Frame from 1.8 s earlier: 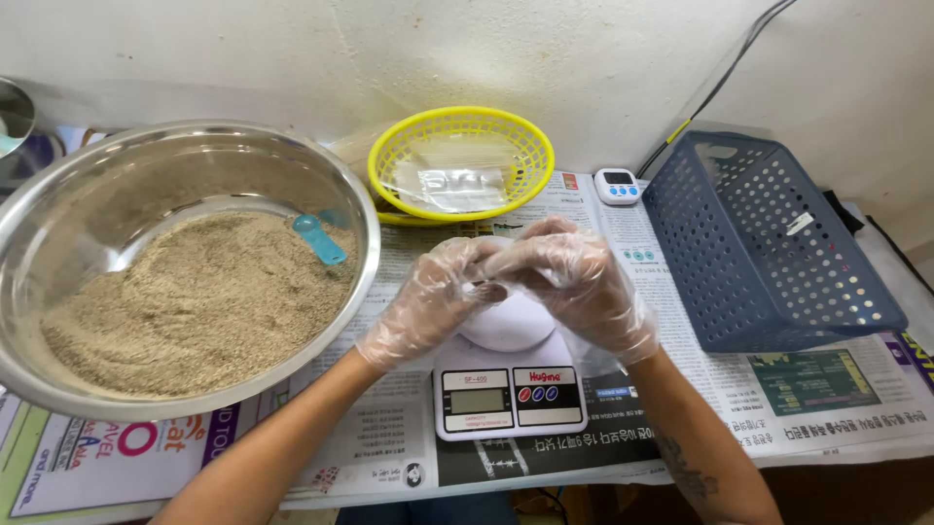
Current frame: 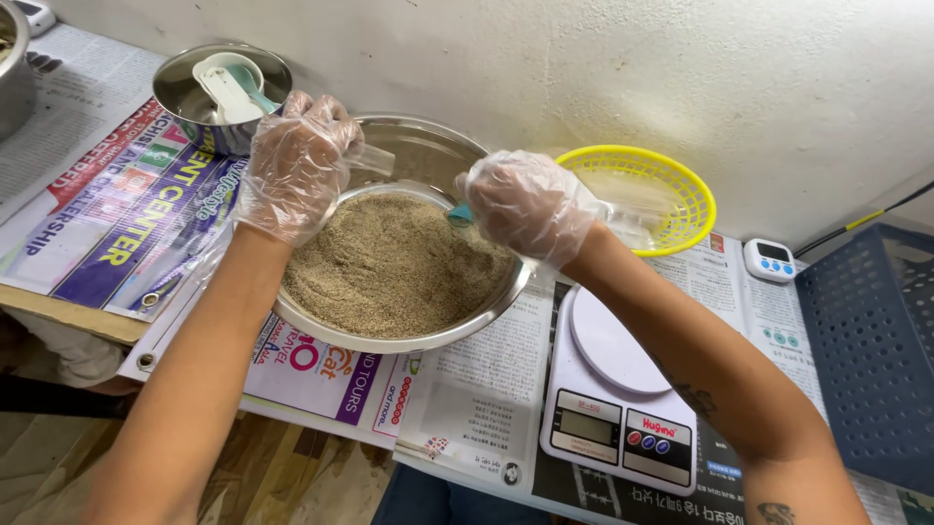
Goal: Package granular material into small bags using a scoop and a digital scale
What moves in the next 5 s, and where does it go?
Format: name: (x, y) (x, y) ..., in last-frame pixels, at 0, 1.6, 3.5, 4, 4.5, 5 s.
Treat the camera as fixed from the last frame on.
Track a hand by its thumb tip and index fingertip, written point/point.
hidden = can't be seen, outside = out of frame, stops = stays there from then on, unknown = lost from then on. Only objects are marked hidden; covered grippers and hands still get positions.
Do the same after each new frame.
teal plastic measuring scoop: (463, 214) (479, 208) (506, 118) (474, 88) (475, 87) (463, 81)
small clear plastic bag: (368, 157) (424, 155) (438, 153) (426, 147) (426, 151) (417, 143)
left hand: (344, 146)/(348, 124) (371, 133)/(391, 120) (400, 158)/(409, 137) (375, 103)/(461, 159) (385, 99)/(469, 160) (371, 93)/(466, 151)
right hand: (509, 166)/(505, 167) (480, 192)/(469, 195) (547, 78)/(540, 92) (524, 37)/(506, 61) (521, 36)/(505, 59) (507, 35)/(493, 53)

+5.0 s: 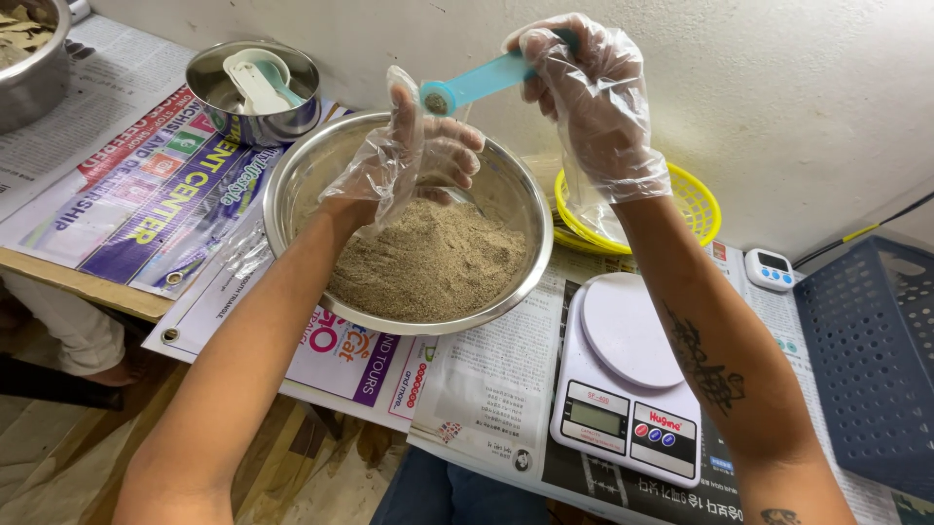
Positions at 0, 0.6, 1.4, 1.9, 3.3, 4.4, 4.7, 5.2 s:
teal plastic measuring scoop: (480, 82) (537, 51) (478, 220) (473, 229) stops
small clear plastic bag: (433, 139) (426, 120) (383, 71) (440, 127) (679, 284) (661, 286) (659, 289) (655, 258)
left hand: (394, 88)/(479, 150) (397, 88)/(459, 148) (375, 72)/(443, 90) (427, 105)/(482, 102) (688, 304)/(681, 297) (656, 302)/(637, 307) (642, 289)/(627, 290) (653, 263)/(641, 257)
right hand: (530, 36)/(514, 52) (589, 28)/(583, 36) (460, 233)/(469, 231) (469, 159)/(464, 164) (682, 285)/(681, 282) (666, 299)/(667, 295) (673, 293)/(677, 288) (583, 357)/(622, 337)

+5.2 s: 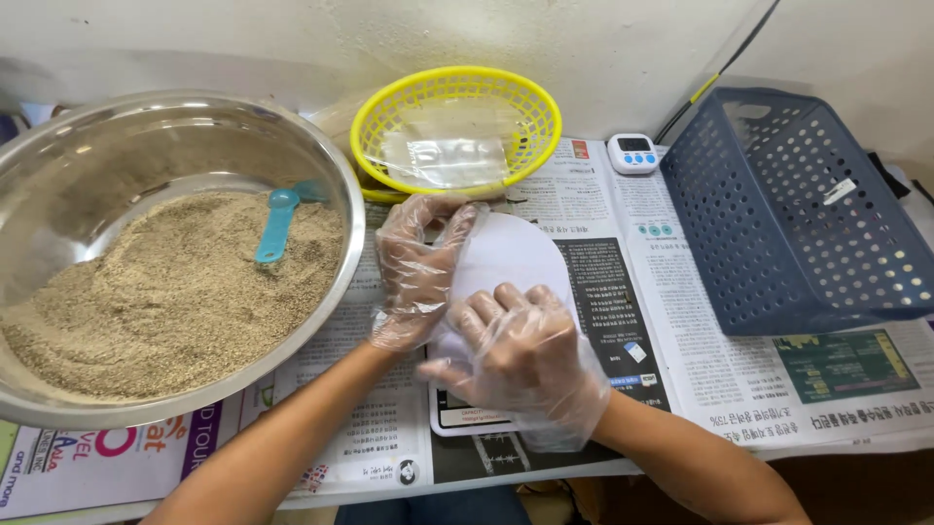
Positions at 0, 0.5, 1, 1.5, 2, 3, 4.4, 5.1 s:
small clear plastic bag: (482, 197) (490, 199) (492, 211) (510, 237) (500, 257) (503, 268) (499, 260) (499, 260)
left hand: (480, 204)/(468, 199) (479, 202)/(477, 201) (478, 220)/(470, 214) (484, 231)/(488, 245) (444, 229)/(461, 241) (481, 252)/(489, 237) (465, 239)/(475, 223) (463, 240)/(464, 224)
right hand: (410, 358)/(456, 312) (428, 365)/(442, 361) (515, 242)/(519, 233) (521, 236)/(518, 212) (511, 255)/(524, 207) (524, 250)/(518, 248) (524, 245)/(517, 214) (521, 223)/(520, 200)

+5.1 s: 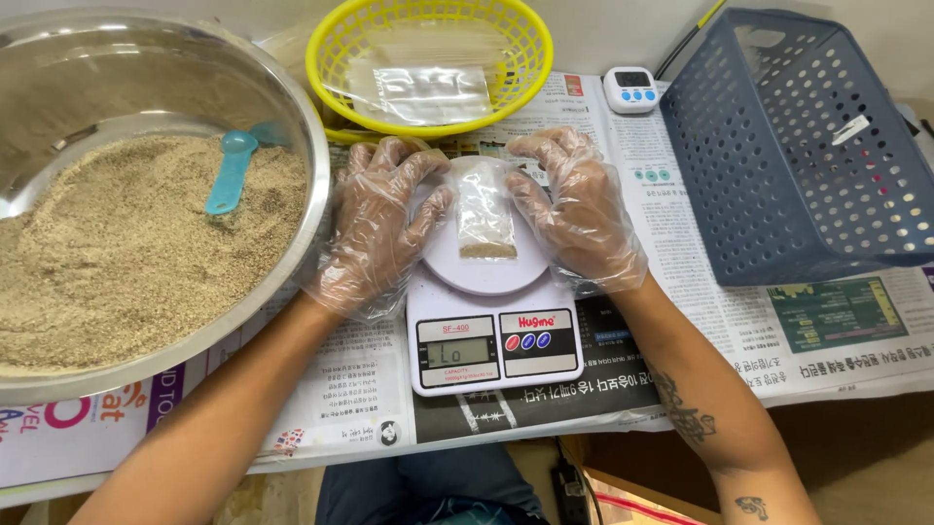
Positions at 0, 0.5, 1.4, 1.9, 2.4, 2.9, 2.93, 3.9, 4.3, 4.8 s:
small clear plastic bag: (486, 211) (486, 211) (475, 220) (451, 208) (487, 186) (484, 182) (482, 182) (880, 39) (924, 42) (774, 106)
left hand: (445, 189)/(446, 171) (448, 185)/(435, 159) (457, 209)/(429, 160) (438, 187)/(438, 185) (469, 185)/(454, 166) (477, 204)/(466, 180) (475, 206)/(468, 187) (807, 75)/(814, 74) (921, 43)/(916, 49) (781, 44)/(754, 70)
right hand: (509, 169)/(509, 143) (511, 163)/(518, 139) (465, 208)/(485, 183) (506, 160)/(537, 134) (519, 171)/(547, 152) (505, 209)/(500, 198) (494, 204)/(499, 192) (841, 77)/(842, 70) (888, 116)/(878, 90) (781, 148)/(777, 141)

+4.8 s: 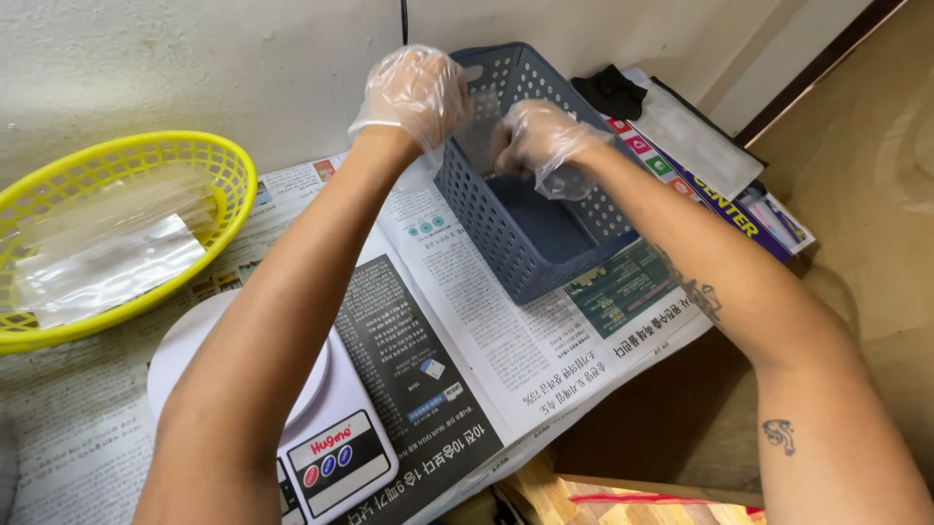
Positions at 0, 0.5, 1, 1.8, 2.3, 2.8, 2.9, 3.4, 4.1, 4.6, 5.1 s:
small clear plastic bag: (479, 134) (459, 125) hidden hidden hidden hidden hidden hidden hidden hidden hidden
left hand: (448, 86)/(443, 112) (428, 104)/(438, 84) (452, 110)/(443, 80) (399, 89)/(380, 61) (124, 77)/(35, 45) outside outside (38, 201)/outside (82, 209)/(87, 205) (48, 203)/(51, 220) (57, 224)/outside
right hand: (500, 169)/(494, 164) (465, 181)/(468, 156) (472, 158)/(443, 113) (442, 69)/(458, 42) (171, 266)/(209, 234) (109, 380)/(139, 425) outside/(73, 411) outside (130, 199)/(72, 160) (150, 200)/(121, 187) (133, 165)/(146, 178)

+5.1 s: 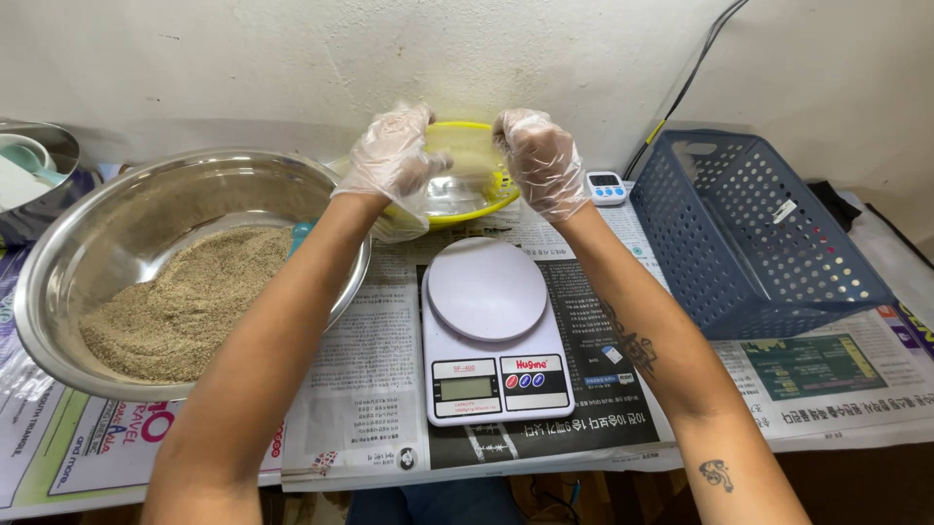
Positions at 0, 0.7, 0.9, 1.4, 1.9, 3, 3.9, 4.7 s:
small clear plastic bag: (464, 153) (483, 192) (481, 227) (485, 245) (469, 268) (473, 253) (456, 259) (472, 279)
left hand: (448, 157)/(431, 123) (494, 198)/(441, 148) (486, 196)/(478, 181) (490, 242)/(484, 248) (464, 252)/(463, 274) (480, 263)/(463, 249) (451, 261)/(449, 235) (464, 252)/(469, 241)
right hand: (491, 138)/(496, 147) (518, 170)/(506, 177) (493, 215)/(487, 228) (481, 234)/(491, 223) (478, 247)/(486, 230) (482, 244)/(482, 243) (461, 258)/(450, 257) (453, 320)/(460, 285)

